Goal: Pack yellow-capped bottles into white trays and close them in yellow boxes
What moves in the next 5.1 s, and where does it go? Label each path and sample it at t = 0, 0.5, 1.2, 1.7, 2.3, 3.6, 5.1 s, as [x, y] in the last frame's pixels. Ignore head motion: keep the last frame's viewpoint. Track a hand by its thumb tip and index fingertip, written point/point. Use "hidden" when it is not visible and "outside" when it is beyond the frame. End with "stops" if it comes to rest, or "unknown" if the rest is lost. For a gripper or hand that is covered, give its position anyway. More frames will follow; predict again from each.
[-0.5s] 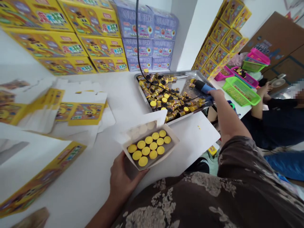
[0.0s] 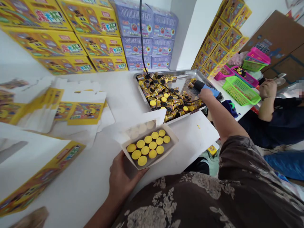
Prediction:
open yellow box with white windowed lid: [150, 147] [150, 146] [155, 150] [156, 150] [158, 151] stops
yellow-capped bottle: hidden hidden [164, 176] [162, 176] [163, 173] [165, 190] [165, 190]
yellow-capped bottle: hidden hidden hidden hidden hidden [191, 107] [177, 144]
left hand: [143, 165]/[127, 149] [147, 165]/[124, 147] [153, 169]/[135, 144] [155, 171]/[136, 145] [158, 172]/[137, 150] [158, 169]/[136, 151] [161, 170]/[139, 149]
right hand: [198, 96]/[200, 93] [192, 99]/[196, 96] [171, 154]/[169, 148] [174, 146]/[169, 148] [177, 143]/[174, 146] [191, 110]/[190, 106] [179, 145]/[180, 147]

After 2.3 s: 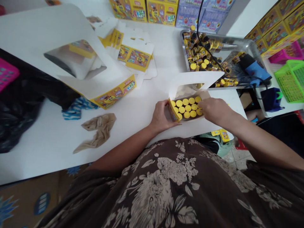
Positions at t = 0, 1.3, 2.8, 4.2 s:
open yellow box with white windowed lid: [188, 107] [189, 106] [188, 106] [190, 116]
yellow-capped bottle: [199, 112] [208, 113] stops
yellow-capped bottle: hidden [227, 82] [206, 107] [203, 124]
left hand: [181, 125]/[169, 101] [181, 123]/[168, 102] [184, 125]/[171, 102] [173, 90]/[172, 84]
right hand: [204, 108]/[200, 110] [226, 85]/[225, 82] [206, 110]/[206, 112] [204, 86]/[208, 83]

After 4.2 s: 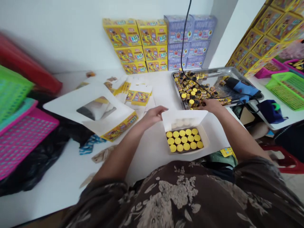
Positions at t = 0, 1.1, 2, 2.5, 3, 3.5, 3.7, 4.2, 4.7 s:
yellow-capped bottle: hidden [183, 91] [161, 135] [177, 136] [177, 135] hidden hidden hidden hidden
yellow-capped bottle: hidden [212, 101] [178, 133] [189, 143] [189, 143] [187, 143] [184, 142] hidden hidden
left hand: [168, 118]/[168, 112] [185, 94]/[180, 90] [169, 135]/[163, 130] [173, 137]/[175, 132] [169, 133]/[174, 126] [187, 147]/[188, 142] [185, 145]/[186, 143] [174, 141]/[175, 141] [175, 141]/[174, 139]
right hand: [198, 108]/[202, 104] [208, 102]/[212, 98] [178, 140]/[178, 135] [175, 131]/[178, 132] [178, 127]/[181, 130] [179, 129]/[183, 130] [179, 130]/[182, 132] [213, 104]/[217, 98] [205, 101]/[209, 98]

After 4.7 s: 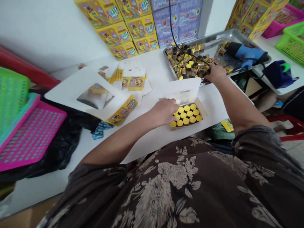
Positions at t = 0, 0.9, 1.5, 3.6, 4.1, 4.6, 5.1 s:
yellow-capped bottle: [208, 72] [183, 106] [184, 111] [173, 106] stops
yellow-capped bottle: hidden hidden hidden [202, 70] [192, 100] [183, 99] [180, 93]
yellow-capped bottle: hidden hidden hidden hidden [197, 113] [190, 109] [187, 102]
left hand: [174, 118]/[173, 116] [188, 114]/[188, 105] [175, 123]/[179, 117] [149, 76]/[148, 79] [191, 112]/[197, 105] [188, 105]/[185, 99] [185, 96]/[179, 94]
right hand: [203, 76]/[207, 72] [181, 110]/[185, 105] [182, 118]/[181, 112] [195, 74]/[197, 72] [188, 119]/[192, 110] [180, 115]/[185, 103] [184, 108]/[182, 98]

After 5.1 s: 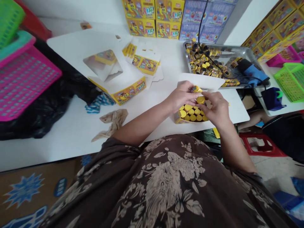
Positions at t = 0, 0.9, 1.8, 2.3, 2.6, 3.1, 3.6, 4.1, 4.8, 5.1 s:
yellow-capped bottle: [196, 90] [192, 100] [192, 102] [192, 102] [192, 102] [192, 102] [192, 102] [192, 102] hidden hidden
yellow-capped bottle: [201, 100] [201, 101] [188, 114] [188, 114] [188, 114] [188, 114] [188, 114] [188, 114] hidden hidden
yellow-capped bottle: hidden hidden hidden [199, 75] [207, 75] [228, 101] [210, 105] [197, 109] stops
yellow-capped bottle: hidden hidden hidden hidden hidden [234, 109] [222, 109] hidden hidden hidden
yellow-capped bottle: hidden hidden hidden hidden hidden hidden [186, 66] [176, 60] [176, 53] [175, 53]
left hand: [202, 94]/[197, 90] [196, 107]/[197, 95] [176, 63]/[171, 68] [192, 77]/[195, 74] [195, 81]/[197, 78] [197, 79]/[200, 80] [192, 61]/[189, 59] [181, 48]/[178, 45] [175, 42]/[177, 35] [176, 42]/[176, 35]
right hand: [196, 104]/[196, 95] [193, 104]/[199, 101] [215, 80]/[215, 80] [197, 80]/[197, 74] [201, 78]/[202, 76] [226, 100]/[224, 103] [202, 110]/[205, 105] [199, 113]/[197, 108] [197, 106]/[202, 112] [188, 107]/[196, 113]

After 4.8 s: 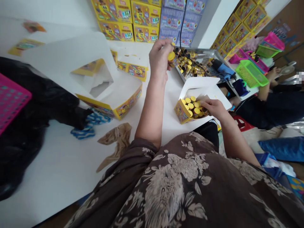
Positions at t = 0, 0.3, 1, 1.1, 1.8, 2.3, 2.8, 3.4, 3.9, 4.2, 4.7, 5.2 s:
yellow-capped bottle: hidden hidden [204, 110] [207, 109] [216, 96] [220, 96] [201, 99] [200, 100] [203, 95] stops
yellow-capped bottle: [171, 58] [171, 59] [166, 59] [164, 58] [210, 104] [206, 104] [200, 101] [199, 111] [200, 102] stops
left hand: [171, 48]/[171, 42] [172, 48]/[170, 42] [171, 36]/[166, 42] [169, 33]/[164, 40] [219, 97]/[220, 92] [214, 98]/[212, 95] [209, 92]/[199, 95] [202, 106]/[196, 109] [200, 108]/[197, 107] [198, 83]/[200, 84] [205, 67]/[197, 73] [206, 82]/[200, 80]
right hand: [198, 103]/[201, 108] [194, 105]/[198, 110] [199, 117]/[199, 109] [200, 114]/[202, 107] [208, 105]/[208, 99] [209, 101]/[208, 98] [200, 99]/[194, 98] [200, 109]/[197, 108] [206, 81]/[205, 83] [187, 75]/[187, 69] [183, 67]/[186, 61] unknown

